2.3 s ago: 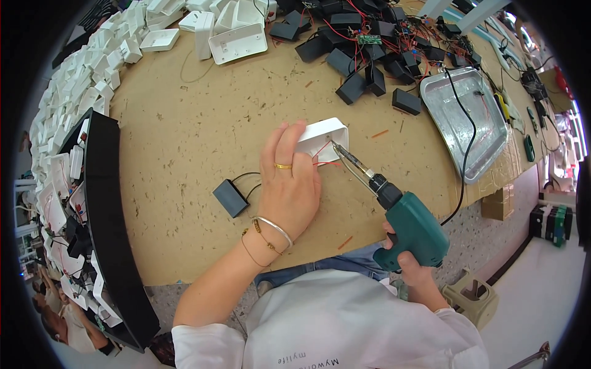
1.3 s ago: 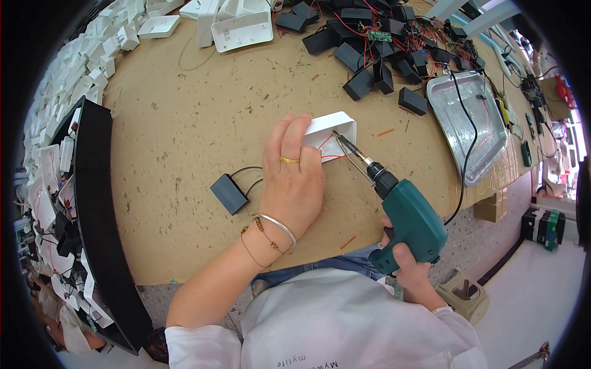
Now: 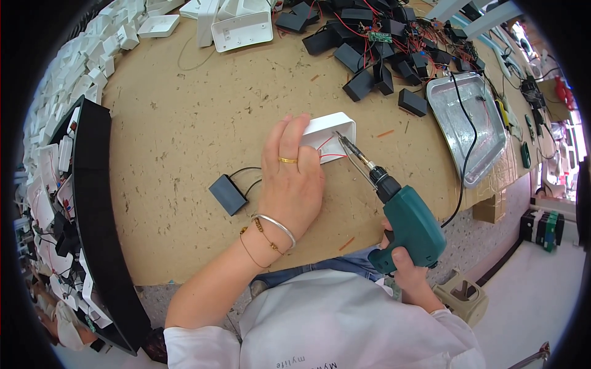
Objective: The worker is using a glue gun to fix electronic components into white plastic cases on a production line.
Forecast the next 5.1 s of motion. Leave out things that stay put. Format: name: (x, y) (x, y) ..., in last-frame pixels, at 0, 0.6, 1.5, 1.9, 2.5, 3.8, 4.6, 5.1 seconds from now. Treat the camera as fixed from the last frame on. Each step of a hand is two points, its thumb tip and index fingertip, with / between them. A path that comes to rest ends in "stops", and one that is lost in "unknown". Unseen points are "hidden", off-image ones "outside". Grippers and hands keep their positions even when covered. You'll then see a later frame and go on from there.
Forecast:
green soldering gun: (412, 220) (410, 218) (410, 218) (415, 225) (422, 227) (424, 226) (420, 214) (415, 208)
left hand: (312, 160)/(309, 161) (311, 161)/(308, 160) (312, 161)/(308, 160) (312, 160)/(308, 161) (318, 162)/(309, 154) (322, 139)/(322, 132) (329, 138)/(325, 128) (331, 138)/(327, 127)
right hand: (393, 254)/(388, 219) (392, 252)/(386, 219) (389, 253)/(387, 222) (392, 259)/(390, 223) (407, 259)/(394, 225) (408, 259)/(391, 224) (403, 246)/(392, 216) (397, 242)/(390, 210)

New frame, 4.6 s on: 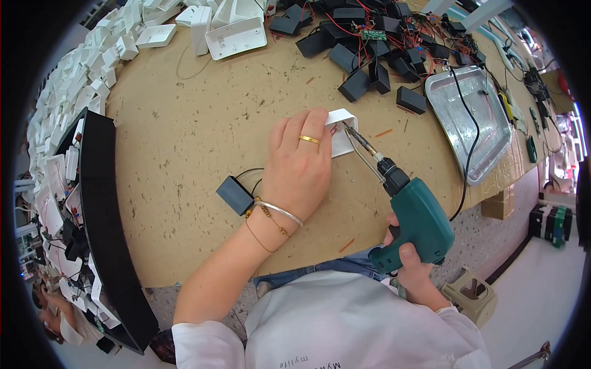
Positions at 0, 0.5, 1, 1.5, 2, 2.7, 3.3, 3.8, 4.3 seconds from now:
right hand: (403, 247)/(393, 216) (396, 243)/(391, 210) (391, 243)/(388, 214) (398, 245)/(391, 215) (405, 252)/(395, 219) (391, 243)/(387, 216) (404, 252)/(395, 215) (395, 247)/(388, 213) (393, 243)/(389, 214)

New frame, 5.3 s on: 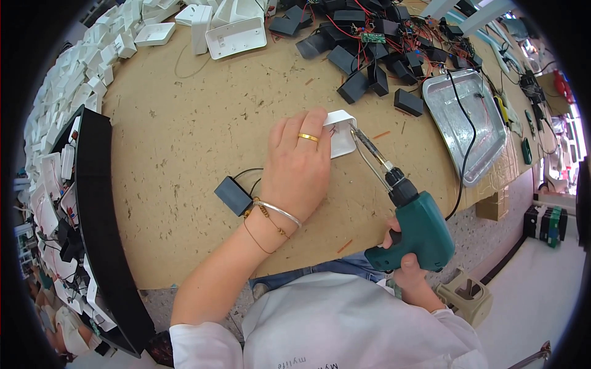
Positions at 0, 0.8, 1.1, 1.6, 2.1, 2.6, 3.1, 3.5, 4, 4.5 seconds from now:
green soldering gun: (424, 226) (431, 222) (432, 211) (433, 181) (425, 172) (423, 174) (438, 168) (444, 175) (442, 166) (445, 164)
white plastic case: (331, 135) (329, 136) (289, 129) hidden hidden hidden hidden hidden hidden hidden
white plastic case: (154, 34) (154, 34) (154, 34) (154, 34) (154, 34) (153, 41) (279, 143) (274, 142) stops
black box component with wires: (313, 45) (313, 45) (313, 45) (313, 45) (313, 45) (313, 45) (313, 45) (313, 45) (198, 110) hidden
left hand: (326, 144)/(322, 131) (320, 167)/(316, 122) (281, 160)/(248, 114) unknown
right hand: (407, 259)/(391, 220) (419, 255)/(394, 219) (423, 242)/(404, 207) (429, 206)/(408, 188) (434, 200)/(398, 193) (434, 202)/(397, 189) (449, 199)/(406, 172) (454, 205)/(412, 178) (453, 196)/(413, 172) (453, 190)/(417, 167)

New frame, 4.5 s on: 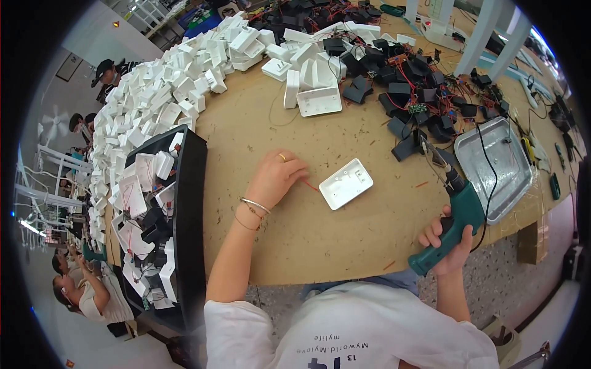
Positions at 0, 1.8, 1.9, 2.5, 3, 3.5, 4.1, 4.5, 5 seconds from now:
green soldering gun: (466, 205) (467, 206) (467, 206) (469, 214) (448, 254) (440, 253) stops
white plastic case: (345, 184) (345, 184) (345, 184) (368, 195) (374, 194) (374, 195) (376, 191) stops
black box component with wires: hidden (272, 205) (272, 206) (306, 210) stops
left hand: (302, 176)/(303, 170) (315, 172)/(315, 170) (317, 173)/(317, 171) (364, 207)/(358, 205) (366, 203)/(361, 202) (367, 204)/(361, 205) (370, 204)/(368, 201) stops
right hand: (472, 225)/(446, 208) (474, 226)/(447, 206) (474, 226)/(447, 206) (474, 240)/(446, 215) (434, 277)/(428, 251) (422, 274)/(422, 261) (424, 273)/(425, 252) stops

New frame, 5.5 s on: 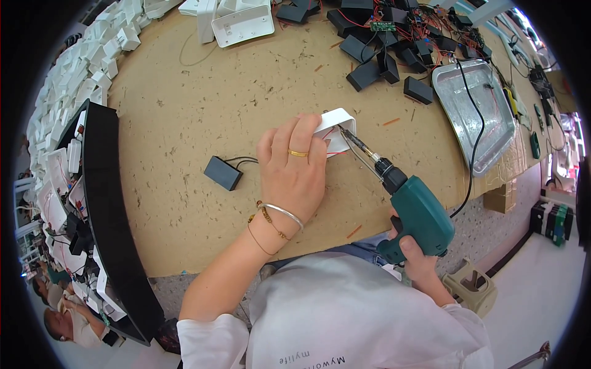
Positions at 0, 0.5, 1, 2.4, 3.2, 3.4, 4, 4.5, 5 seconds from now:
left hand: (323, 145)/(318, 150) (322, 150)/(318, 143) (322, 149)/(318, 143) (318, 166)/(314, 153) (326, 146)/(319, 146) (326, 144)/(319, 144) (327, 142)/(324, 142) stops
right hand: (403, 241)/(396, 210) (393, 237)/(393, 228) (394, 233)/(394, 226) (404, 242)/(397, 212) (401, 243)/(392, 216) (401, 241)/(392, 215) (406, 239)/(396, 210) stops

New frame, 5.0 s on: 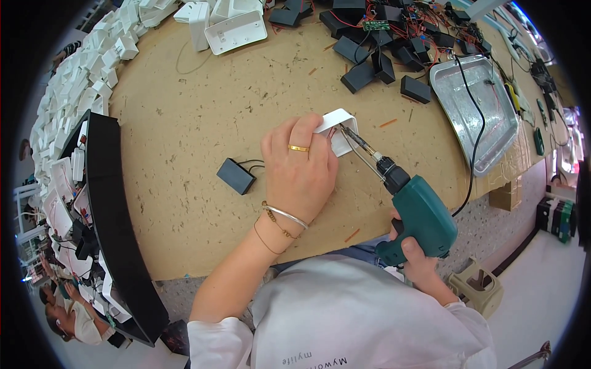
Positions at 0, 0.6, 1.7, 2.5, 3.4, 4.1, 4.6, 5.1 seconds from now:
green soldering gun: (424, 211) (422, 211) (420, 210) (421, 211) (449, 230) (452, 164) (451, 158) (446, 153)
white plastic case: (332, 134) (334, 135) (336, 134) (336, 135) (336, 134) (317, 138) hidden (65, 204)
left hand: (325, 147)/(320, 143) (326, 147)/(322, 143) (327, 146)/(323, 145) (326, 146)/(322, 143) (327, 148)/(323, 144) (308, 169)/(290, 124) unknown
right hand: (405, 243)/(394, 211) (403, 242)/(394, 211) (399, 238)/(394, 214) (398, 242)/(393, 216) (433, 258)/(410, 221) (467, 188)/(430, 167) (458, 178)/(430, 155) (457, 170)/(428, 150)

